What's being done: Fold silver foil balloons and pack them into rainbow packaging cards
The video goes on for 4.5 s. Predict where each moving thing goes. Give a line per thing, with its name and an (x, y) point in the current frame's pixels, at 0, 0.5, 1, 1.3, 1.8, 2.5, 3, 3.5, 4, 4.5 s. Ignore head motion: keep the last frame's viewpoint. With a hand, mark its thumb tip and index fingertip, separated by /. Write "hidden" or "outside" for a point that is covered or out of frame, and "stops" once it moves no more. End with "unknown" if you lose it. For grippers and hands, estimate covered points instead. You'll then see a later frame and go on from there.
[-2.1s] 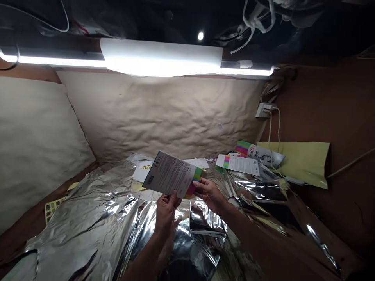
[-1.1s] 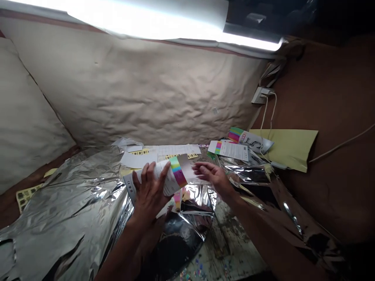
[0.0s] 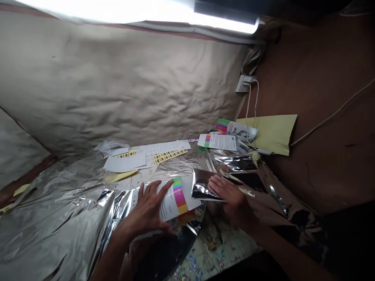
rainbow packaging card: (164, 200) (161, 195) (155, 192) (149, 184) (180, 224) (186, 238) (189, 240) (187, 248) (188, 255) (192, 258)
small folded silver foil balloon: (208, 186) (195, 185) hidden hidden hidden hidden hidden hidden hidden hidden
left hand: (169, 231)/(171, 181) (172, 216)/(172, 177) (172, 203)/(171, 173) (173, 192)/(155, 169) (170, 189)/(159, 170) (166, 204)/(173, 202) (170, 209)/(176, 206) (174, 208)/(177, 210) (175, 212)/(178, 210) (177, 221)/(179, 212)
right hand: (223, 195)/(208, 185) (202, 193)/(192, 175) (172, 189)/(166, 192) (172, 179)/(178, 159) (185, 193)/(178, 185) (191, 195)/(185, 195) (183, 211)/(180, 207) (184, 208)/(184, 212) (185, 218)/(182, 216) (188, 217)/(186, 210)

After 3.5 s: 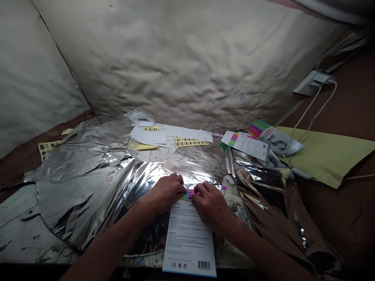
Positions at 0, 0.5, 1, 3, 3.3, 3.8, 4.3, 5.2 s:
rainbow packaging card: (189, 233) (189, 239) (191, 243) (20, 179) (9, 188) (10, 195) stops
large silver foil balloon: (161, 199) (161, 199) (161, 199) (161, 199) (161, 199) (120, 174) (116, 174) (108, 174)
left hand: (184, 193)/(186, 196) (185, 196)/(188, 195) (185, 205)/(189, 198) (33, 152)/(33, 137) (53, 152)/(57, 141) (65, 159)/(60, 151) (65, 160)/(60, 153) (66, 160)/(47, 145)
right hand: (195, 197)/(194, 200) (194, 205)/(191, 203) (196, 206)/(195, 199) unknown

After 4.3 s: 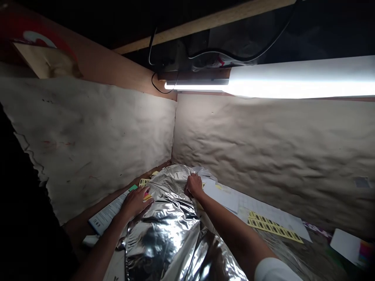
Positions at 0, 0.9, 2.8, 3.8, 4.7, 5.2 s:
rainbow packaging card: (356, 250) (356, 250) (356, 250) (356, 250) outside outside
large silver foil balloon: (185, 234) (186, 234) outside outside stops
left hand: (152, 198)/(150, 189) (152, 198)/(148, 181) outside outside unknown
right hand: (186, 182)/(189, 178) (188, 172)/(191, 166) unknown

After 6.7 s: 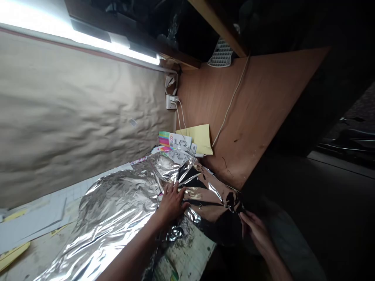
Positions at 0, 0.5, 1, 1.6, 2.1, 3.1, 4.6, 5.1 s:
large silver foil balloon: (155, 199) (165, 202) (161, 207) (135, 222) (111, 277) outside hidden hidden
left hand: (189, 203)/(187, 190) (212, 211)/(208, 217) (203, 193)/(204, 186) (109, 234)/(98, 253) outside outside unknown
right hand: (243, 213)/(243, 212) (247, 196)/(252, 210) (211, 196)/(209, 198) (198, 203)/(195, 193) unknown

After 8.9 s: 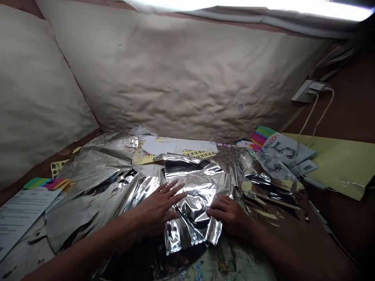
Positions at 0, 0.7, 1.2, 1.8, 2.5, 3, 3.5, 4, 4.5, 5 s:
large silver foil balloon: (193, 203) (193, 188) (193, 190) (192, 203) (194, 187) (192, 185) (196, 185) (192, 185) (194, 198) (187, 216)
left hand: (178, 218)/(187, 197) (174, 199)/(165, 209) (171, 201)/(170, 185) (173, 224)/(184, 210) (174, 182)/(168, 188) (178, 179)/(176, 168) (191, 194)/(190, 174) (189, 190)/(188, 173) (185, 192)/(189, 184) unknown
right hand: (214, 215)/(206, 214) (213, 199)/(213, 195) (217, 202)/(212, 184) (223, 232)/(213, 217) (211, 178)/(217, 187) (208, 183)/(212, 184) (217, 181)/(216, 175) (197, 192)/(197, 174) (206, 212)/(204, 196) (206, 233)/(192, 227)

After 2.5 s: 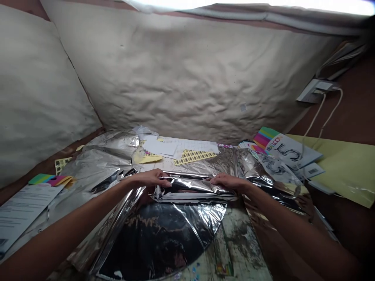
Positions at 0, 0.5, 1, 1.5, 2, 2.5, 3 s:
large silver foil balloon: (192, 187) (191, 185) (195, 185) (191, 185) (193, 199) (184, 216) (184, 214)
left hand: (172, 182)/(167, 187) (177, 179)/(176, 168) (189, 194)/(189, 175) (187, 191)/(188, 173) (184, 192)/(188, 184) unknown
right hand: (210, 179)/(217, 188) (207, 184)/(211, 185) (217, 182)/(216, 176) (195, 193)/(196, 175) (204, 213)/(202, 197) (202, 235)/(189, 228) (201, 223)/(192, 220)

